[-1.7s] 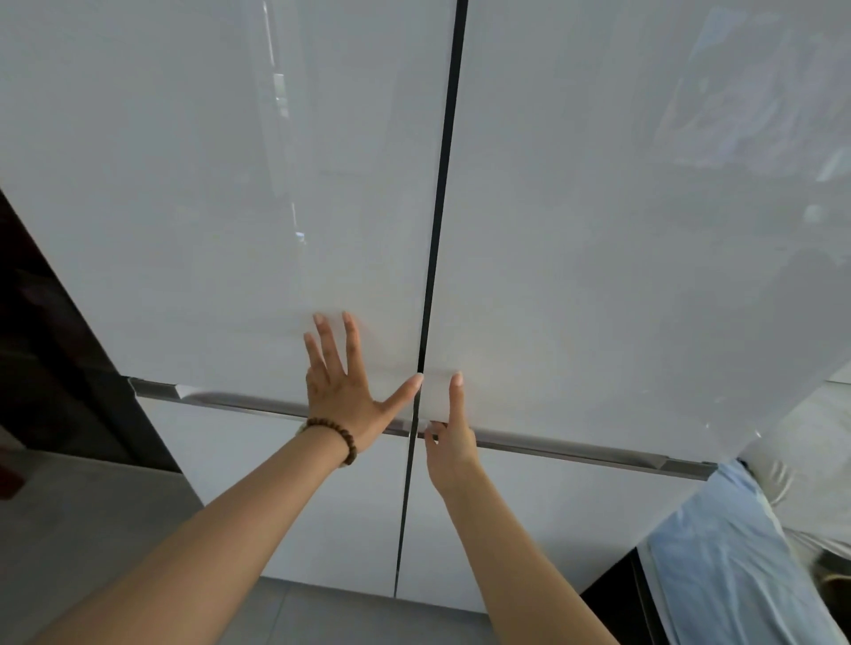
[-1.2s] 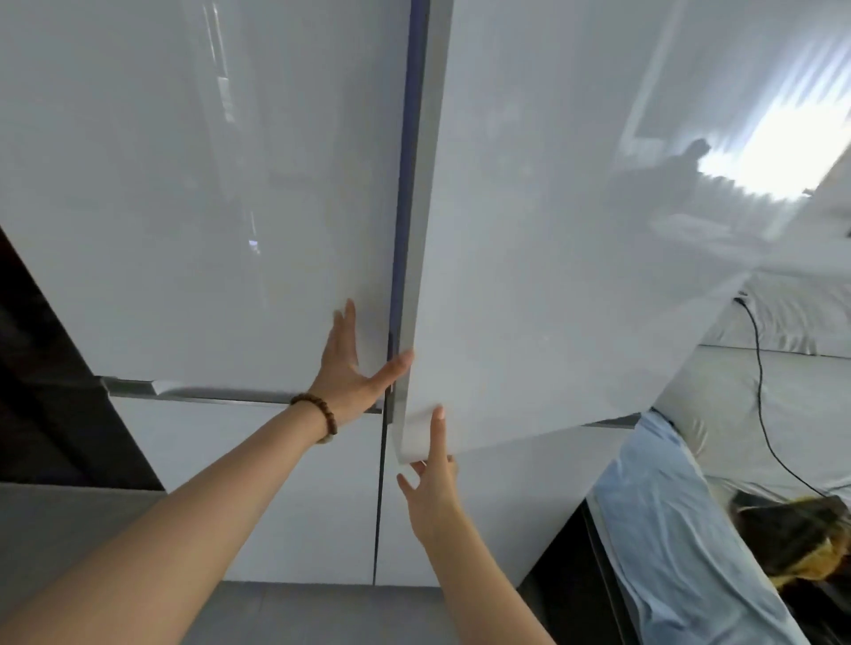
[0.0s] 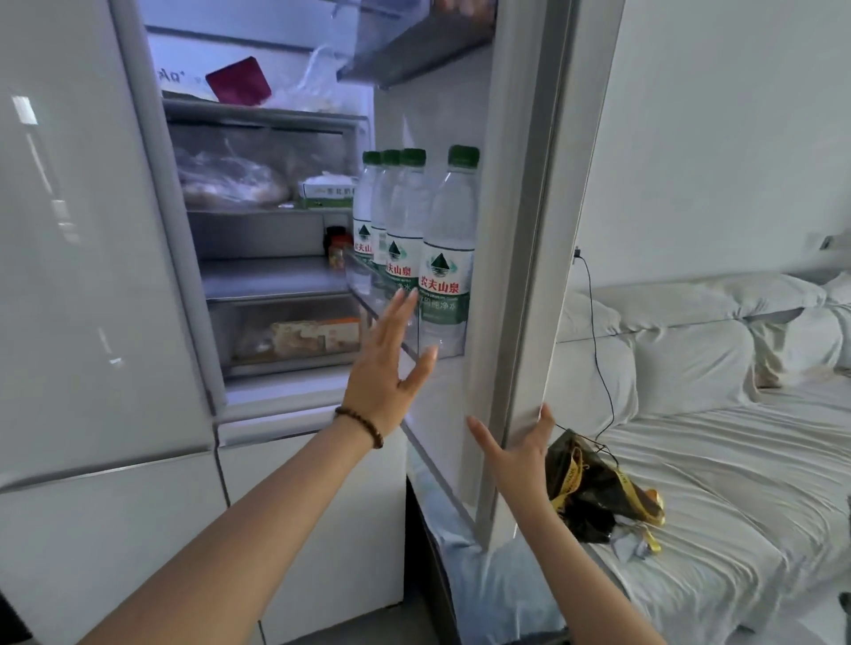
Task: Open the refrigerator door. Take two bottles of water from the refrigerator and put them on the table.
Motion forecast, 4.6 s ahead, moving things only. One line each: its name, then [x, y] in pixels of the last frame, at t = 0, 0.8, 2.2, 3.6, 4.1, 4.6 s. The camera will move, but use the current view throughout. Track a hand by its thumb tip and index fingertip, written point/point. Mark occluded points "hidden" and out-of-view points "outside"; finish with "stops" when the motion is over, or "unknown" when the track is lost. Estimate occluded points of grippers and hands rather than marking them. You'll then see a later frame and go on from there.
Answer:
white right refrigerator door: [492, 239] [506, 231] [312, 376] hidden hidden hidden
white left refrigerator door: [86, 239] [86, 239] outside outside outside outside
left hand: [436, 343]/[413, 289] [394, 378]/[374, 354] [131, 421]/[145, 432] outside outside outside
right hand: [467, 420]/[542, 397] [477, 431]/[522, 399] [161, 415]/[159, 423] outside outside outside

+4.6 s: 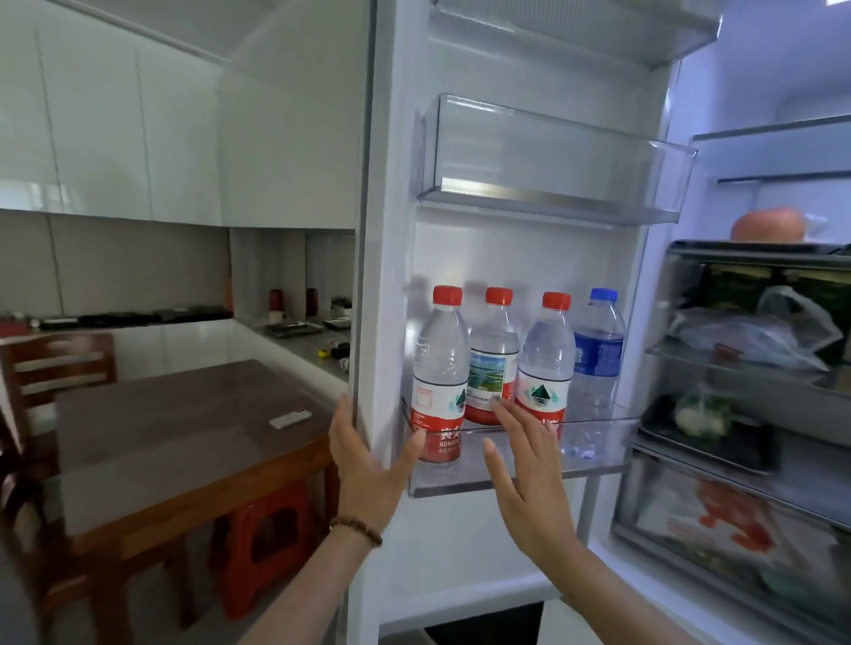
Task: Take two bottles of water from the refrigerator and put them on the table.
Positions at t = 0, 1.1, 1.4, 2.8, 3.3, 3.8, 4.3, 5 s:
white left refrigerator door: [512, 266] [435, 293] stops
red-capped water bottle: [441, 379] [499, 380] [528, 359] [38, 367] [77, 389] [92, 426] [100, 435] [101, 439]
red-capped water bottle with landscape label: [493, 362] [539, 369] [579, 344] [102, 362] [125, 377] [128, 410] [127, 417] [128, 424]
left hand: [426, 429]/[350, 385] [474, 298]/[455, 304] [489, 275]/[470, 280] [43, 313]/[54, 324] [84, 359]/[85, 360] [96, 397]/[92, 401] [104, 404]/[99, 405] [104, 405]/[96, 408]
right hand: [487, 442]/[491, 398] [484, 296]/[477, 303] [522, 279]/[513, 281] [99, 311]/[98, 318] [119, 352]/[122, 353] [122, 393]/[128, 392] [119, 397]/[125, 394] [117, 402]/[122, 398]

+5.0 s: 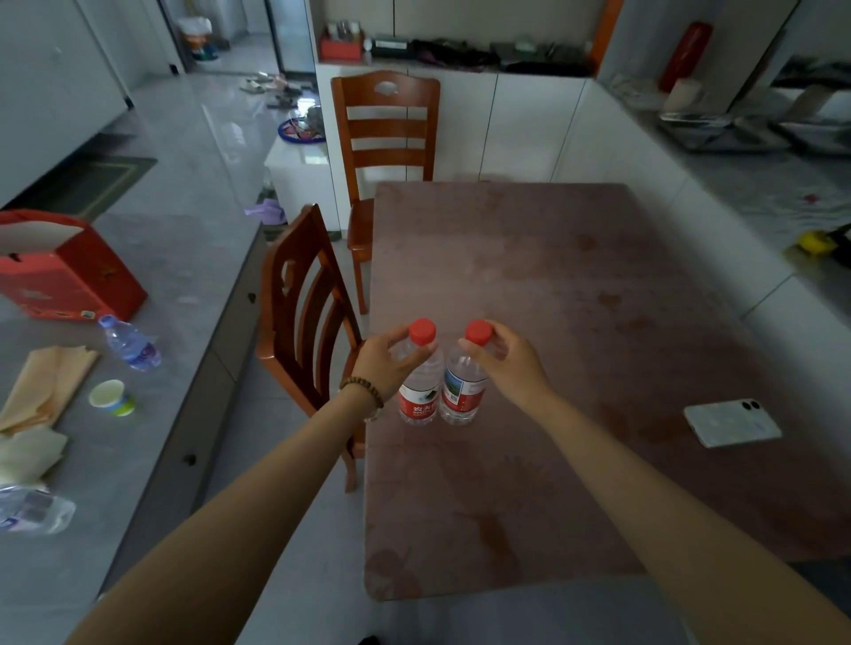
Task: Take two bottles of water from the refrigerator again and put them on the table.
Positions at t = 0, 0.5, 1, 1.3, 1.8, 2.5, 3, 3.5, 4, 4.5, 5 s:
red-capped water bottle: [420, 378] [421, 350] stops
left hand: [436, 343]/[421, 324] [571, 306]/[555, 279] outside unknown
right hand: [459, 344]/[466, 327] [634, 396]/[657, 354] outside unknown

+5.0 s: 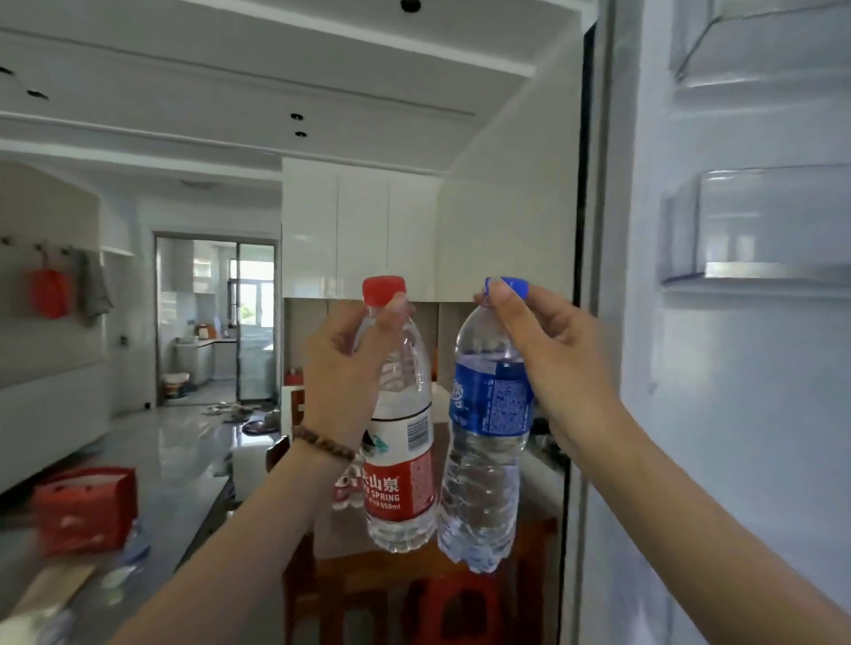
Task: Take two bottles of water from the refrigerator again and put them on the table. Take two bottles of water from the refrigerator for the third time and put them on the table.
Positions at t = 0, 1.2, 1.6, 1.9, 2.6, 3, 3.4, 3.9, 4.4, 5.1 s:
red-capped water bottle: [396, 423] [321, 452] [332, 466] [337, 470] [341, 476] [342, 476] [342, 474] [334, 474] [334, 474] hidden
blue-capped water bottle: [488, 423] [352, 450] [359, 463] [361, 465] [360, 472] [362, 471] [361, 471] [360, 476] [360, 476] hidden
left hand: [413, 298]/[412, 306] [330, 423]/[328, 425] [341, 442]/[337, 444] [344, 451]/[341, 451] [348, 457]/[342, 458] [349, 456]/[343, 457] [349, 456]/[344, 456] [355, 460]/[353, 440] [372, 518]/[395, 495] outside
right hand: [492, 285]/[475, 285] [348, 418]/[353, 415] [356, 438]/[362, 435] [358, 445]/[363, 441] [355, 451]/[361, 448] [359, 451]/[363, 448] [357, 452]/[361, 449] [387, 477]/[399, 473] [396, 541]/[435, 535] unknown

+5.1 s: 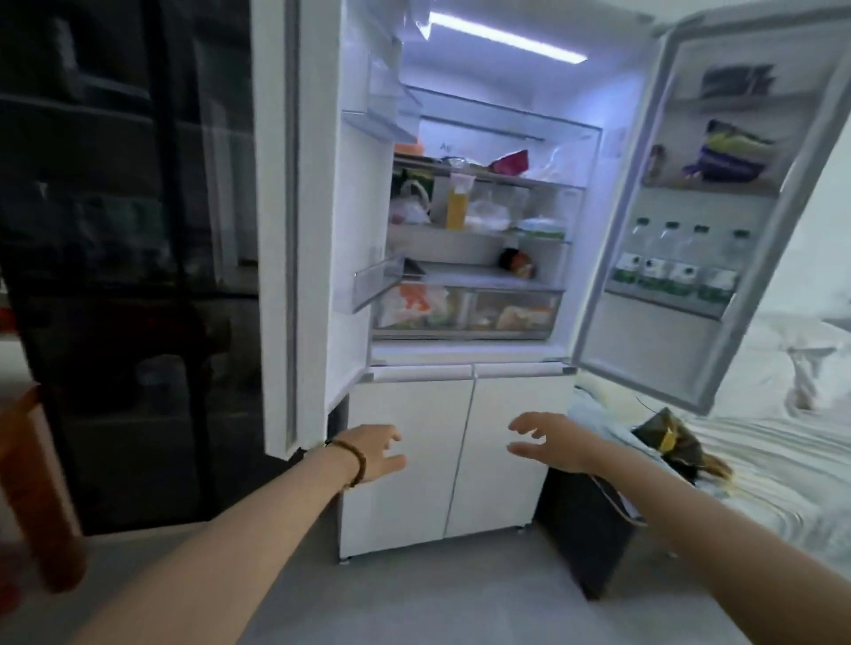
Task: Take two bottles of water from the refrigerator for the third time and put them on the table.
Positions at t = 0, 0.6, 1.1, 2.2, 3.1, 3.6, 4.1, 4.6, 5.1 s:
green-capped water bottle: [630, 255] [630, 255] [630, 255] [627, 257] [625, 226] [587, 250] [523, 281] [315, 407] outside
green-capped water bottle: [657, 259] [657, 259] [657, 259] [653, 259] [654, 232] [606, 252] [510, 277] [306, 363] [3, 420]
left hand: [411, 459]/[400, 437] [563, 319]/[545, 307] [621, 275]/[603, 266] [641, 223]/[643, 230] [637, 192]/[639, 192] [598, 209]/[590, 218] [513, 226]/[496, 228] [252, 290]/[205, 299] outside
right hand: [506, 445]/[509, 428] [639, 337]/[642, 329] [674, 278]/[676, 269] [660, 225]/[669, 213] [661, 198]/[665, 194] [613, 213]/[614, 208] [513, 226]/[506, 217] [280, 276]/[274, 256] outside

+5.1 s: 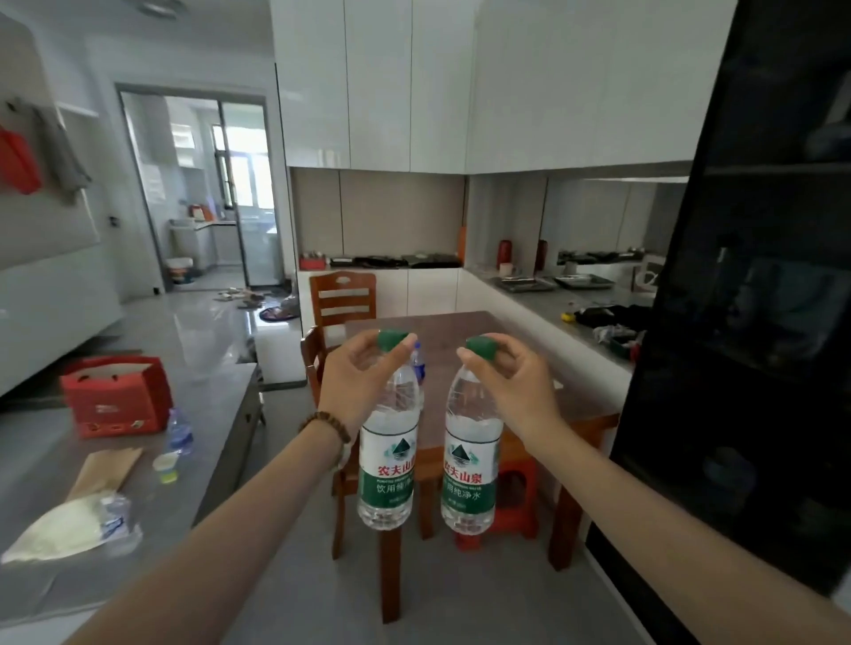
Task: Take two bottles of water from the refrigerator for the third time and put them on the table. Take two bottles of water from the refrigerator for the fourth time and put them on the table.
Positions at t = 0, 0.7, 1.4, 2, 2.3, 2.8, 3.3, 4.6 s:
green-capped water bottle: [390, 435] [427, 325] [441, 334] [433, 347] [432, 347] [432, 348] [432, 350] hidden
green-capped water bottle: [472, 439] [467, 338] [461, 344] [449, 350] [449, 349] [448, 351] [449, 353] hidden
left hand: [415, 337]/[409, 334] [438, 296]/[437, 295] [444, 324]/[440, 321] [434, 338]/[429, 334] [434, 339]/[430, 335] [434, 339]/[430, 335] [435, 333]/[428, 328] [589, 465]/[610, 441]
right hand: [456, 352]/[468, 339] [462, 303]/[468, 298] [455, 328]/[456, 322] [444, 337]/[444, 331] [443, 336]/[444, 329] [443, 338]/[445, 331] [456, 337]/[458, 335] [627, 516]/[703, 500]

